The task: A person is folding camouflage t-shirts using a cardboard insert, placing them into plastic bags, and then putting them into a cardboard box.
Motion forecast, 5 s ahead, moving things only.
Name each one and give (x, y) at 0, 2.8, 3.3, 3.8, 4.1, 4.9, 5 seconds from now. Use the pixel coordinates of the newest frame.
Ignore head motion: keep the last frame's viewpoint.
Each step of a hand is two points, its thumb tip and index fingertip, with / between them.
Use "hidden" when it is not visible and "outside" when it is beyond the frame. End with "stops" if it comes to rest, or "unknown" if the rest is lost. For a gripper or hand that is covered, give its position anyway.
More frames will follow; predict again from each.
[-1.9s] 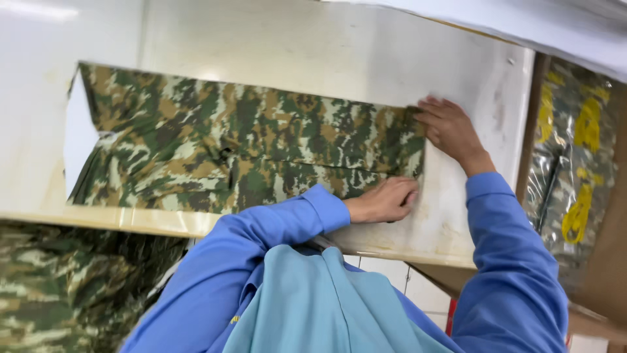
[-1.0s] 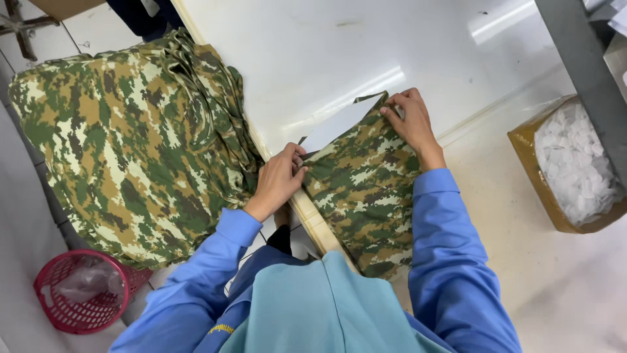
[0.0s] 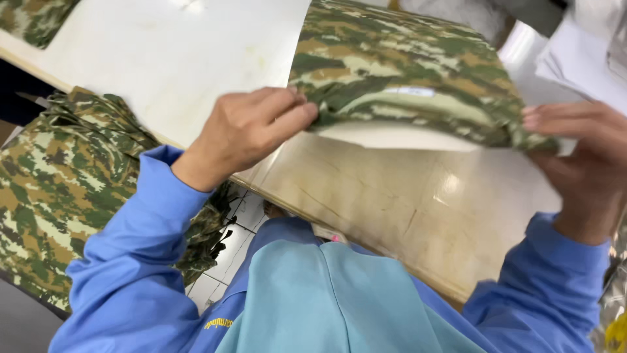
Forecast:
folded camouflage t-shirt: (402, 74) (371, 160) (362, 158) (372, 160) (379, 166) (380, 157) (379, 158)
left hand: (309, 110)/(310, 114) (352, 231)/(353, 236) (362, 249)/(357, 251) (349, 234)/(360, 235) (365, 174)/(376, 152) (346, 179)/(356, 158) (340, 178)/(349, 157)
right hand: (517, 142)/(533, 133) (369, 88)/(390, 85) unknown

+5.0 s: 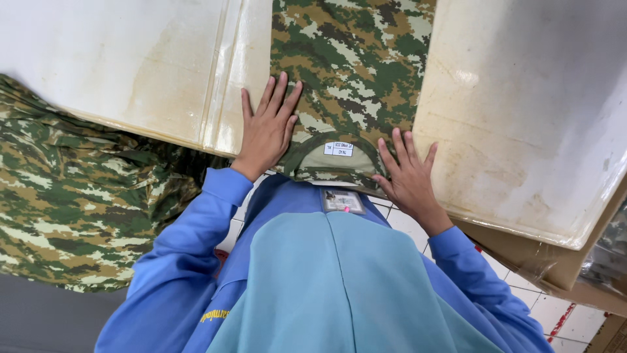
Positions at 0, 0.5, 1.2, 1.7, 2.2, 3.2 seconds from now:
left hand: (298, 120)/(304, 90) (248, 82)/(244, 50) (263, 175)/(182, 189) (245, 188)/(234, 215) (298, 234)/(333, 123) (366, 7)/outside
right hand: (371, 181)/(378, 146) (398, 127)/(395, 98) outside outside unknown

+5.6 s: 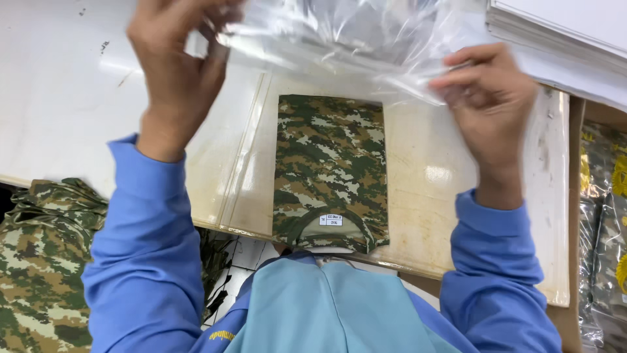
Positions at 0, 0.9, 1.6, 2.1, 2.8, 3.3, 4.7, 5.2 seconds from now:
folded camouflage t-shirt: (331, 169) (331, 169) (331, 169) (316, 183) (316, 180) (316, 180) (316, 180) (321, 180)
clear plastic bag with yellow emblem: (338, 39) (331, 61) (337, 74) (342, 86) (328, 84) (328, 87) (318, 122) (321, 179)
left hand: (211, 28)/(231, 26) (305, 104)/(313, 89) (298, 101)/(296, 81) (285, 116)/(285, 121) (280, 120)/(271, 120) (281, 128)/(283, 122) (283, 192)/(275, 191) (277, 273)/(274, 271)
right hand: (433, 84)/(438, 84) (388, 127)/(386, 112) (381, 159)/(379, 149) (297, 111)/(296, 110) (279, 117)/(280, 120) (297, 134)/(289, 132) (368, 196)/(371, 192) (382, 275)/(389, 279)

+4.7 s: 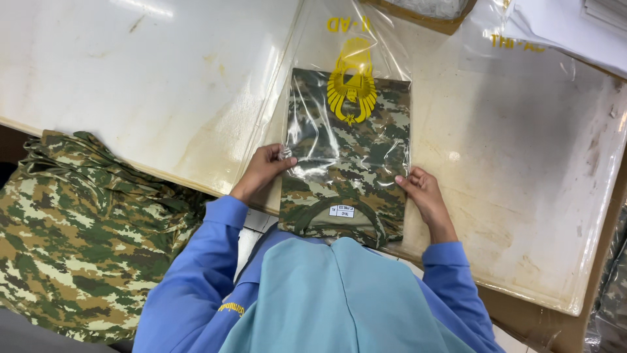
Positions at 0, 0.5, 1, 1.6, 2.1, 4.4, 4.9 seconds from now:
folded camouflage t-shirt: (347, 157) (346, 159) (347, 141) (346, 156) (331, 159) outside outside
clear plastic bag with yellow emblem: (351, 93) (346, 157) (347, 146) (347, 158) (331, 163) outside outside
left hand: (304, 166)/(295, 165) (289, 248)/(286, 245) (302, 230)/(299, 218) (289, 195)/(287, 171) (317, 170)/(323, 145) (429, 224)/(420, 190) (407, 250)/(406, 221)
right hand: (393, 180)/(396, 176) (395, 261)/(401, 267) (421, 243)/(417, 246) (343, 263)/(331, 246) (291, 244)/(296, 230) outside (623, 253)/(626, 255)

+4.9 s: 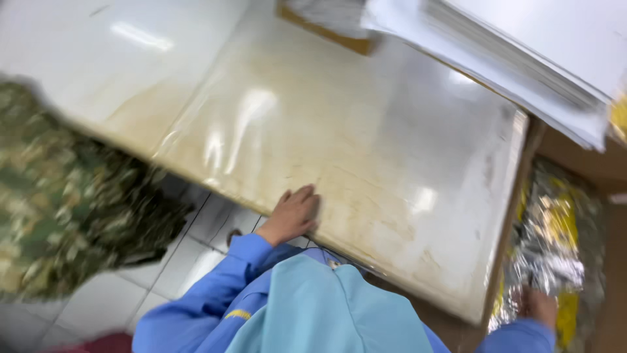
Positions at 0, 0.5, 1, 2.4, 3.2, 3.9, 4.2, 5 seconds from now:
bunch of unfolded camouflage t-shirts: (73, 196) (73, 196) (42, 180) outside (91, 23) (235, 121) (241, 129) (237, 124)
left hand: (317, 229)/(320, 203) (135, 177)/(120, 164) (87, 117)/(67, 104) outside outside (122, 123)/(87, 100) (228, 151)/(237, 136) (261, 163)/(263, 153)

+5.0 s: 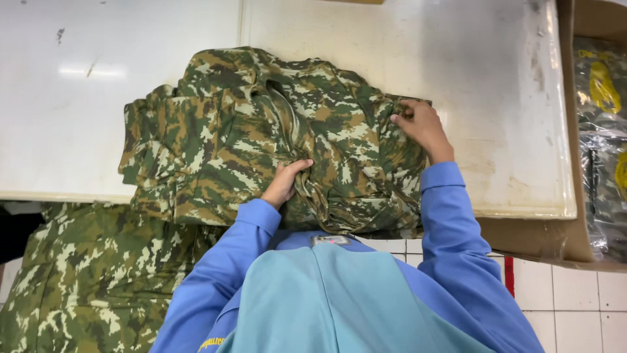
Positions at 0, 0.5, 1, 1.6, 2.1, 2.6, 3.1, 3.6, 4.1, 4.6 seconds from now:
bunch of unfolded camouflage t-shirts: (279, 147) (276, 147) (275, 152) (276, 156) (280, 157) (280, 168) (279, 172) (270, 168) (267, 169) (265, 159)
left hand: (314, 172)/(306, 159) (314, 169)/(305, 159) (303, 157)/(299, 164) (294, 167)/(298, 171) (269, 217)/(283, 215) (269, 243)/(280, 237) (266, 275)/(273, 262) (277, 230)/(280, 224) (297, 228)/(283, 223) (284, 230)/(294, 213)
right hand: (395, 122)/(402, 108) (356, 110)/(357, 105) (328, 192)/(320, 169) (320, 190)/(309, 165) (316, 234)/(311, 205) (340, 152)/(337, 136) (350, 109)/(353, 105) (295, 237)/(289, 240) (315, 217)/(307, 211) (312, 203)/(313, 152)

